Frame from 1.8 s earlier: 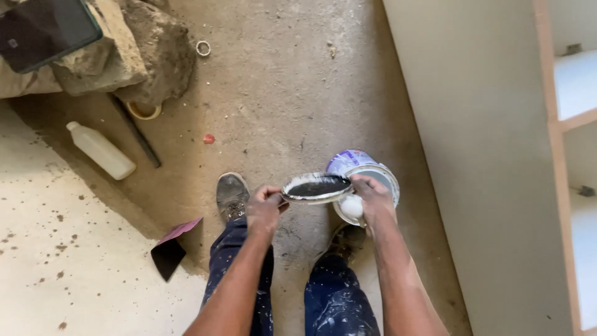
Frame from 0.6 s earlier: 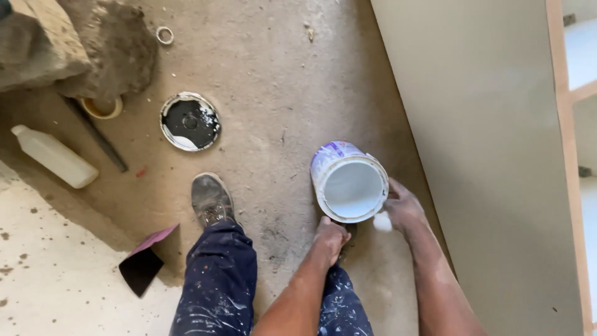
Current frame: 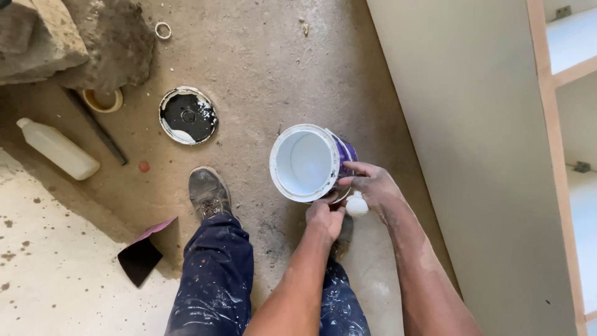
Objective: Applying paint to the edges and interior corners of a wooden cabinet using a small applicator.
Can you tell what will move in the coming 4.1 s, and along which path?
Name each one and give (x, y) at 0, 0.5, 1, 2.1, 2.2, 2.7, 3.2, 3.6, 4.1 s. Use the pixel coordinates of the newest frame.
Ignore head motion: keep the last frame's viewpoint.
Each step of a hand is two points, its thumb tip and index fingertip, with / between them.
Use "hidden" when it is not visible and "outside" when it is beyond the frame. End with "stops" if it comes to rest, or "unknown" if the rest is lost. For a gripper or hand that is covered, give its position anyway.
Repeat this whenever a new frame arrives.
purple and white paint can: (311, 163) (300, 188) hidden hidden hidden hidden hidden hidden hidden
white balled cloth applicator: (356, 204) (403, 260) outside hidden hidden hidden hidden hidden hidden
left hand: (339, 190)/(331, 191) (252, 218)/(250, 190) unknown
right hand: (351, 185)/(348, 165) (408, 219)/(400, 206) outside unknown

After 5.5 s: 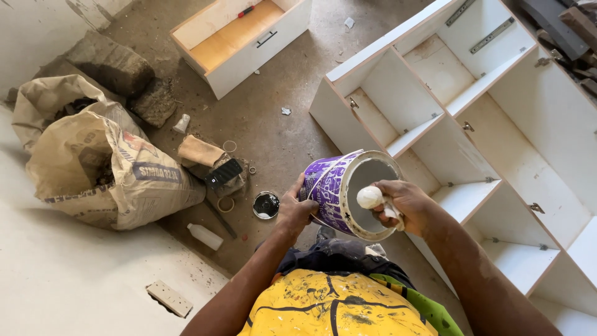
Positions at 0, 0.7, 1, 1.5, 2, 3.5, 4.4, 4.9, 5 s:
purple and white paint can: (350, 194) (347, 99) (341, 74) (311, 89) (309, 91) (308, 91) (303, 87) (301, 98) (300, 97)
white balled cloth applicator: (375, 200) (370, 100) (371, 47) (351, 71) (340, 81) (344, 89) (332, 80) (309, 91) (307, 96)
left hand: (317, 209)/(305, 175) (331, 107)/(310, 98) (321, 88)/(316, 76) (308, 97)/(295, 97) (305, 96)/(294, 98) (307, 95)/(298, 97) (300, 91)/(292, 92) (300, 109)/(291, 108) (299, 107)/(290, 106)
right hand: (374, 190)/(368, 196) (370, 91)/(360, 93) (375, 36)/(362, 52) (353, 66)/(351, 71) (341, 79)/(345, 81) (341, 90)/(343, 91) (327, 81)/(328, 81) (308, 90)/(308, 91) (308, 94)/(306, 96)

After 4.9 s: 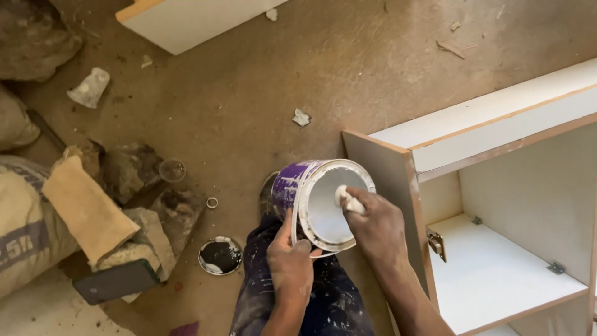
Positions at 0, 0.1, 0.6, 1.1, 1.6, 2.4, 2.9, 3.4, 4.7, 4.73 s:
purple and white paint can: (322, 201) (319, 205) (312, 212) (309, 220) (325, 230) (332, 211) (338, 189) (335, 183) (342, 193) (343, 193)
white balled cloth applicator: (348, 199) (340, 193) (329, 191) (333, 219) (341, 237) (429, 240) (437, 192) (427, 209) stops
left hand: (306, 247)/(290, 212) (304, 250)/(289, 211) (299, 258)/(286, 220) (295, 266)/(283, 225) (312, 276)/(299, 235) (308, 258)/(292, 219) (316, 231)/(301, 206) (314, 224)/(300, 197) (321, 230)/(311, 201) (321, 230)/(311, 202)
right hand: (345, 200)/(345, 190) (341, 197)/(337, 185) (330, 190)/(330, 196) (341, 215)/(331, 209) (347, 234)/(338, 226) (437, 231)/(417, 230) (434, 193)/(435, 183) (426, 212)/(429, 209) (423, 216)/(428, 217) (422, 211)/(427, 211)

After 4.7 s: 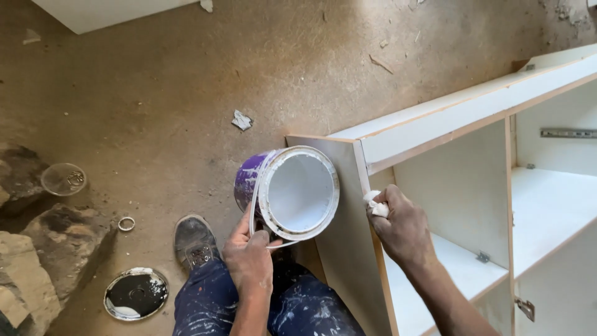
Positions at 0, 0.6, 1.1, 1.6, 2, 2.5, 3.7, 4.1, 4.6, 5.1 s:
purple and white paint can: (289, 192) (288, 197) (279, 199) (277, 202) (272, 205) (267, 205) (287, 206) stops
white balled cloth applicator: (376, 203) (370, 200) (299, 201) (287, 184) (285, 193) (282, 220) (380, 215) (379, 215) (378, 215) (374, 207)
left hand: (265, 237)/(252, 205) (262, 242)/(250, 208) (259, 244)/(248, 209) (256, 250)/(246, 211) (256, 250)/(245, 214) (253, 248)/(241, 211) (263, 249)/(254, 214) (264, 247)/(252, 213) (262, 242)/(250, 211) (267, 244)/(254, 212)
right hand: (374, 207)/(378, 207) (371, 203)/(369, 202) (295, 204)/(297, 189) (287, 185)/(282, 185) (283, 191)/(283, 194) (284, 219)/(277, 211) (382, 221)/(380, 210) (387, 229)/(383, 215) (384, 224)/(381, 215) (371, 211)/(377, 205)

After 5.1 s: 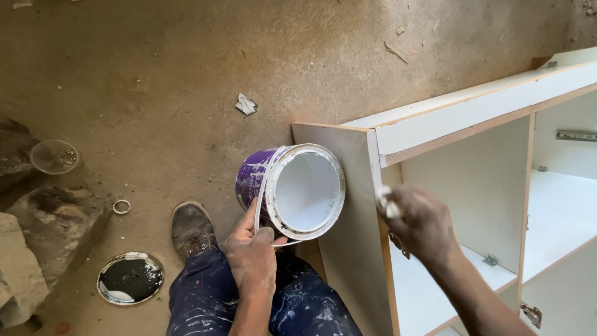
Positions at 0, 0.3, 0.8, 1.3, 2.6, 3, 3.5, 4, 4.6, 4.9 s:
purple and white paint can: (293, 190) (295, 192) (293, 192) (283, 190) (272, 203) (298, 217) outside (578, 233) (399, 178) (476, 151)
white balled cloth applicator: (387, 202) (385, 176) (354, 136) (295, 175) (283, 231) (334, 278) outside (567, 266) (450, 196) (496, 185)
left hand: (269, 236)/(257, 201) (269, 238)/(259, 202) (266, 237)/(256, 199) (259, 237)/(250, 199) (248, 268)/(242, 218) (250, 315)/(227, 238) outside (553, 239)/(546, 204) (378, 173)/(380, 159) (451, 180)/(453, 178)
right hand: (383, 206)/(390, 199) (380, 177)/(389, 179) (353, 135)/(353, 133) (294, 178)/(295, 180) (289, 218)/(285, 220) (345, 262)/(317, 264) outside (589, 267)/(557, 251) (455, 196)/(452, 187) (513, 183)/(491, 173)

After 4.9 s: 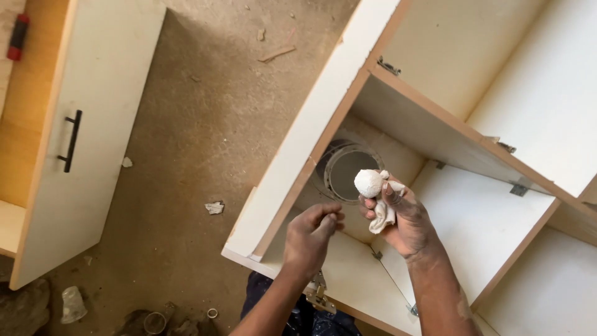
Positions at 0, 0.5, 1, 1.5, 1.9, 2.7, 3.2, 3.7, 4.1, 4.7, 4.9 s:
white balled cloth applicator: (372, 190) (350, 153) (353, 94) (386, 55) (380, 40) (326, 127) (316, 168) (324, 135) (310, 160) (259, 266) (257, 270)
left hand: (329, 216)/(337, 205) (267, 129)/(277, 162) (268, 128)/(272, 161) (266, 130)/(271, 160) (264, 134)/(270, 163) (263, 132)/(269, 160) (252, 136)/(271, 155) (284, 159)/(282, 166) (219, 165)/(229, 174) (169, 322)/(183, 313) outside/(191, 333)
right hand: (382, 183)/(368, 173) (355, 137)/(346, 135) (345, 87)/(354, 83) (378, 51)/(382, 47) (374, 31)/(382, 36) (328, 127)/(332, 128) (331, 176)/(318, 165) (323, 142)/(323, 133) (305, 163)/(304, 164) (260, 268)/(252, 261) (264, 270)/(253, 269)

